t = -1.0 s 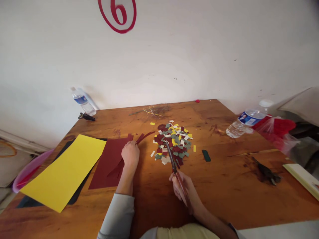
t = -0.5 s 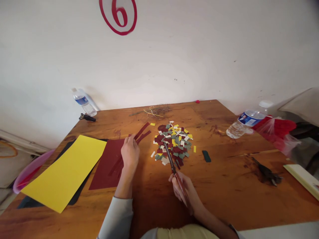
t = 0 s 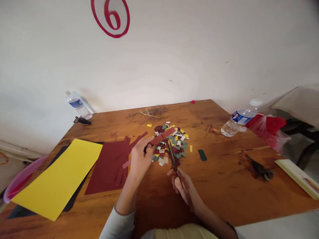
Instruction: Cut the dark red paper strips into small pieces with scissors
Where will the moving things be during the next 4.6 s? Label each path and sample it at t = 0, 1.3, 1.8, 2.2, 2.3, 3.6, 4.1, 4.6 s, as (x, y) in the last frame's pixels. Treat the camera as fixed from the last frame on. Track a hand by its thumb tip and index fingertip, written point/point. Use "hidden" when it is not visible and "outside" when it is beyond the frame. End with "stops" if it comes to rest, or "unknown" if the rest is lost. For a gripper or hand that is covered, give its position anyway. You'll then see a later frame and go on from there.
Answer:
scissors with reddish handles: (175, 167) (179, 168) (175, 164) (171, 161) stops
long dark red paper strip: (150, 145) (159, 146) (150, 141) (139, 141) stops
left hand: (149, 146)/(155, 140) (173, 149)/(169, 149) (168, 138)/(165, 141) (161, 134)/(158, 138) (160, 135)/(157, 138) (161, 134)/(159, 139) stops
right hand: (171, 175)/(169, 178) (179, 171)/(172, 179) (169, 166)/(172, 177) (163, 163)/(166, 167) (163, 164)/(165, 169) (163, 167)/(168, 170) stops

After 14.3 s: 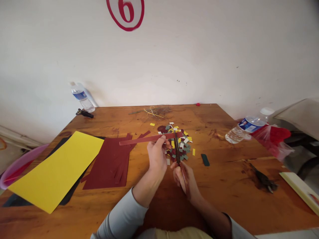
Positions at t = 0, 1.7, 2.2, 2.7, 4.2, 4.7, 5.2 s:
long dark red paper strip: (150, 139) (143, 141) (144, 141) (148, 138) stops
right hand: (172, 164)/(171, 170) (166, 167)/(169, 171) (166, 168)/(169, 172) unknown

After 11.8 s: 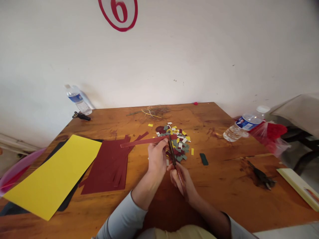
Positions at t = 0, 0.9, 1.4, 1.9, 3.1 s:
left hand: (170, 139)/(166, 145) (165, 137)/(161, 141) (163, 135)/(159, 141) (163, 133)/(159, 141) (166, 135)/(162, 141)

